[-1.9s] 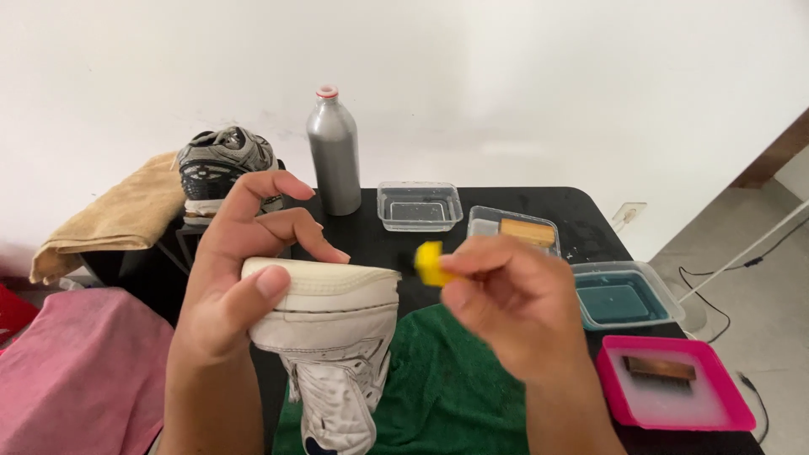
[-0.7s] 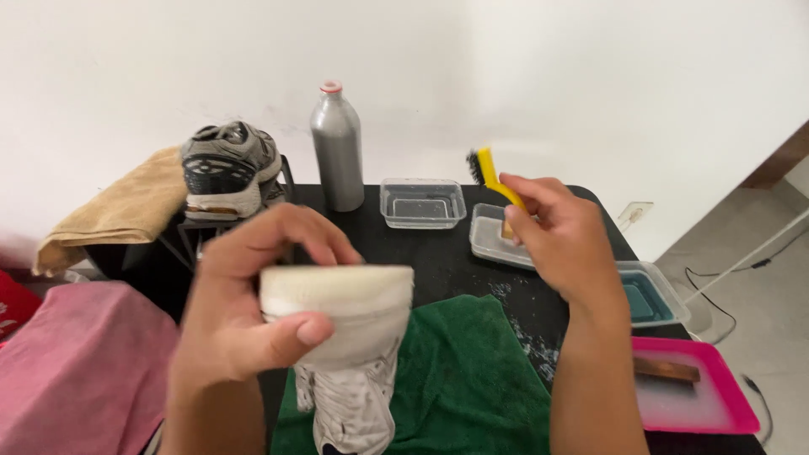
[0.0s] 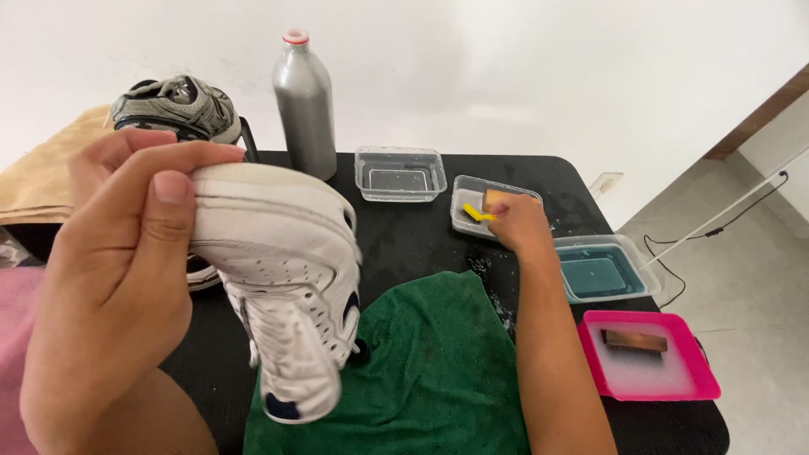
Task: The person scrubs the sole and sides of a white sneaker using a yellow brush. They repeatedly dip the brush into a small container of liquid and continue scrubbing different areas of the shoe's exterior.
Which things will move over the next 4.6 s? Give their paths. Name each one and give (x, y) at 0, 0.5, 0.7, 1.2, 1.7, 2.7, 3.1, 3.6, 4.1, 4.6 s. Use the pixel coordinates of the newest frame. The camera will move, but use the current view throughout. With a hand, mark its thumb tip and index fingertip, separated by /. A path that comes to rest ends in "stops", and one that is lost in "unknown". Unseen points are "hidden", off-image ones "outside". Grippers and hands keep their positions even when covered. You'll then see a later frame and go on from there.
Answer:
white sneaker: (286, 276) (295, 281) (316, 264) (344, 262) (343, 261) (312, 277) (292, 299) (280, 312) (288, 304) (319, 288)
yellow brush with black bristles: (484, 216) (504, 197) (505, 186) (473, 278) (391, 233) (427, 263) (421, 276) (446, 321) (436, 240) (432, 263)
left hand: (173, 170)/(235, 157) (261, 205)/(293, 151) (350, 283)/(321, 161) (405, 292)/(354, 182) (401, 278)/(355, 162) (385, 337)/(320, 168) (223, 352)/(317, 159) (132, 368)/(328, 166) (130, 340)/(318, 158) (261, 381)/(332, 158)
right hand: (499, 226)/(490, 217) (519, 210)/(512, 201) (522, 199)/(515, 184) (484, 297)/(488, 282) (402, 248)/(408, 249) (439, 263)/(443, 273) (426, 292)/(427, 290) (445, 317)/(503, 349) (440, 247)/(454, 258) (433, 283)/(437, 272)

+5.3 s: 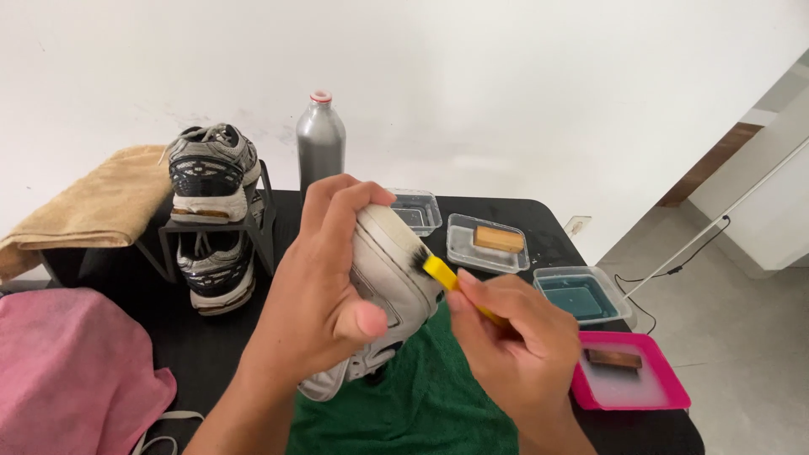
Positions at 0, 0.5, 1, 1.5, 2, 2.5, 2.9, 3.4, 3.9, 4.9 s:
white sneaker: (389, 286) (388, 293) (384, 293) (394, 291) (397, 294) (381, 281) (385, 272) (418, 288) (402, 281) (387, 254)
yellow brush with black bristles: (455, 282) (450, 265) (484, 229) (476, 246) (476, 244) (532, 211) (512, 237) (529, 290) (543, 273) (503, 254)
left hand: (372, 316)/(389, 199) (359, 318)/(390, 203) (345, 304)/(390, 208) (354, 321)/(401, 214) (350, 328)/(406, 217) (316, 296)/(381, 207) (390, 280)/(397, 215) (434, 330)/(440, 247) (398, 301)/(401, 225) (379, 288)/(379, 216)
right hand: (452, 297)/(460, 285) (456, 277)/(467, 285) (460, 255)/(452, 240) (429, 278)/(445, 240) (441, 284)/(464, 262) (488, 227)/(526, 227) (462, 273)/(508, 272) (457, 325)/(493, 312) (503, 292)/(549, 297) (495, 260)/(474, 240)

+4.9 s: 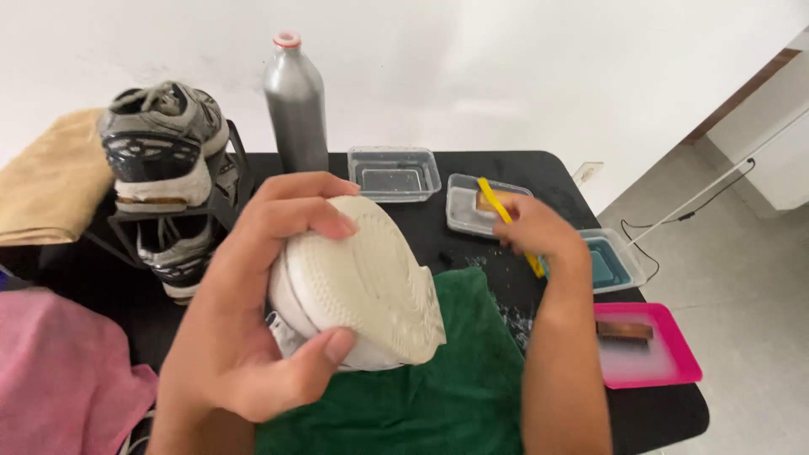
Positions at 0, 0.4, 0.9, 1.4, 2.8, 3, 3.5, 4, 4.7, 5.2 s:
white sneaker: (358, 286) (376, 275) (355, 279) (345, 287) (355, 327) (368, 321) (360, 332) (360, 341) (313, 299) (299, 284)
yellow brush with black bristles: (508, 221) (479, 214) (488, 184) (495, 194) (498, 256) (496, 242) (482, 232) (486, 255) (442, 275) (433, 262)
left hand: (347, 335)/(346, 231) (376, 316)/(350, 167) (390, 290)/(335, 172) (391, 277)/(309, 164) (342, 252)/(354, 178) (373, 251)/(367, 182) (351, 257)/(349, 196) (348, 269)/(359, 207) (241, 235)/(270, 177) (180, 212)/(220, 163)
right hand: (499, 229)/(475, 204) (500, 224)/(490, 224) (514, 198)/(510, 193) (519, 206)/(513, 204) (532, 287)/(529, 254) (523, 272)/(524, 241) (509, 253)/(509, 232) (516, 277)/(516, 256) (461, 287)/(463, 285) (440, 267)/(452, 270)

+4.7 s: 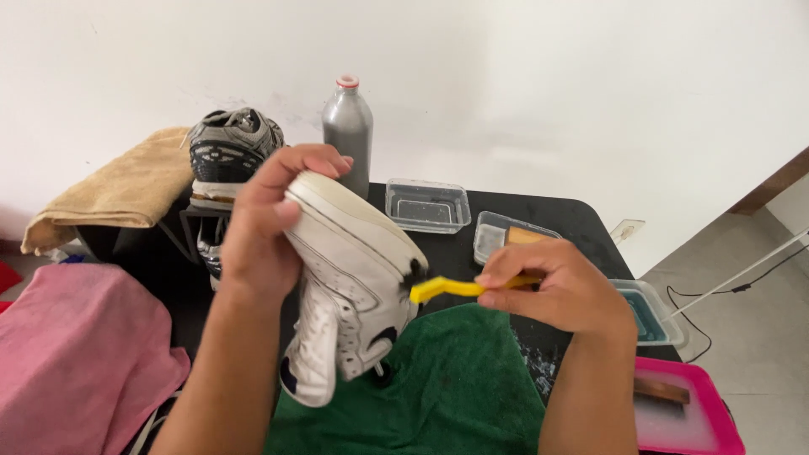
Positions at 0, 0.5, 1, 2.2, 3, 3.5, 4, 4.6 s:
white sneaker: (348, 281) (337, 270) (357, 277) (431, 319) (423, 318) (400, 316) (394, 322) (401, 324)
yellow brush with black bristles: (465, 288) (458, 282) (474, 254) (560, 273) (557, 250) (479, 256) (521, 250) (481, 257)
left hand: (299, 214)/(327, 174) (255, 193)/(290, 161) (311, 205)/(337, 172) (466, 327)/(446, 235) (471, 319)/(442, 233) (457, 311)/(429, 227) (443, 314)/(427, 229) (447, 314)/(429, 232)
right hand: (482, 302)/(484, 300) (464, 287)/(476, 291) (490, 262)/(495, 249) (586, 285)/(596, 268) (563, 268)/(594, 252) (482, 267)/(508, 252) (527, 266)/(540, 239) (475, 269)/(505, 254)

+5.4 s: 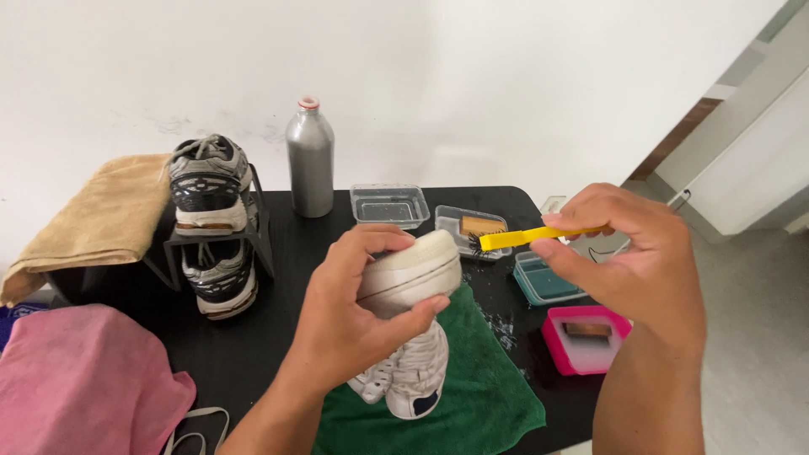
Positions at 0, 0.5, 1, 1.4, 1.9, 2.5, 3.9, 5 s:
white sneaker: (407, 311) (391, 301) (374, 292) (390, 292) (395, 297) (390, 301) (396, 299) (394, 294)
yellow brush with black bristles: (536, 234) (473, 237) (448, 202) (441, 245) (442, 288) (435, 283) (453, 260) (483, 203)
left hand: (439, 304)/(407, 244) (388, 272)/(381, 206) (375, 243)/(363, 192) (414, 307)/(376, 198) (422, 320)/(393, 200) (421, 315)/(387, 201) (407, 318)/(397, 210) (407, 312)/(384, 208)
right hand: (535, 243)/(549, 233) (494, 254)/(469, 227) (450, 216)/(445, 198) (444, 251)/(448, 241) (445, 302)/(444, 289) (442, 293)/(435, 285) (464, 264)/(465, 262) (479, 208)/(477, 208)

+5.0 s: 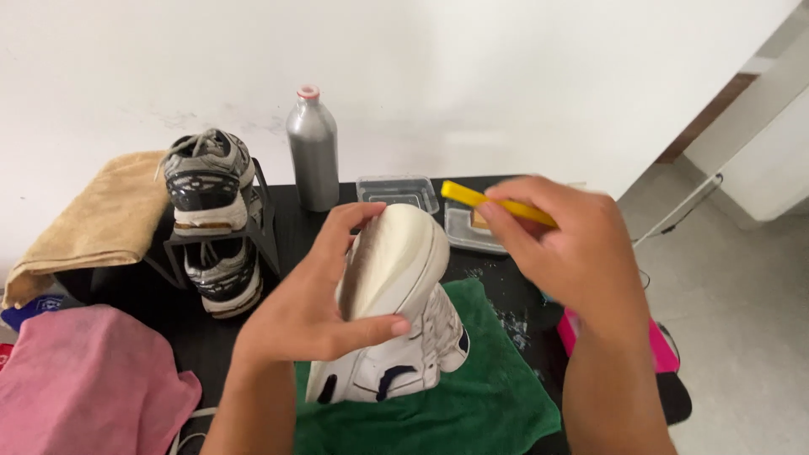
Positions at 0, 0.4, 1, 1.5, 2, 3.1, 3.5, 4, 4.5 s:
white sneaker: (392, 303) (391, 302) (397, 303) (400, 305) (401, 304) (401, 304) (404, 306) (402, 302) (409, 306)
yellow brush with black bristles: (490, 203) (454, 302) (486, 189) (475, 197) (483, 197) (477, 193) (480, 192) (488, 187) (534, 192)
left hand: (405, 324)/(382, 210) (404, 318)/(392, 208) (421, 321)/(387, 200) (425, 332)/(396, 203) (425, 326)/(393, 202) (430, 326)/(389, 201) (436, 330)/(392, 203) (432, 324)/(392, 198) (440, 333)/(401, 204)
right hand: (485, 209)/(483, 208) (463, 320)/(459, 292) (476, 199)/(483, 189) (452, 250)/(470, 191) (462, 249)/(473, 181) (447, 245)/(465, 178) (444, 256)/(467, 183) (467, 230)/(475, 179) (456, 268)/(513, 220)

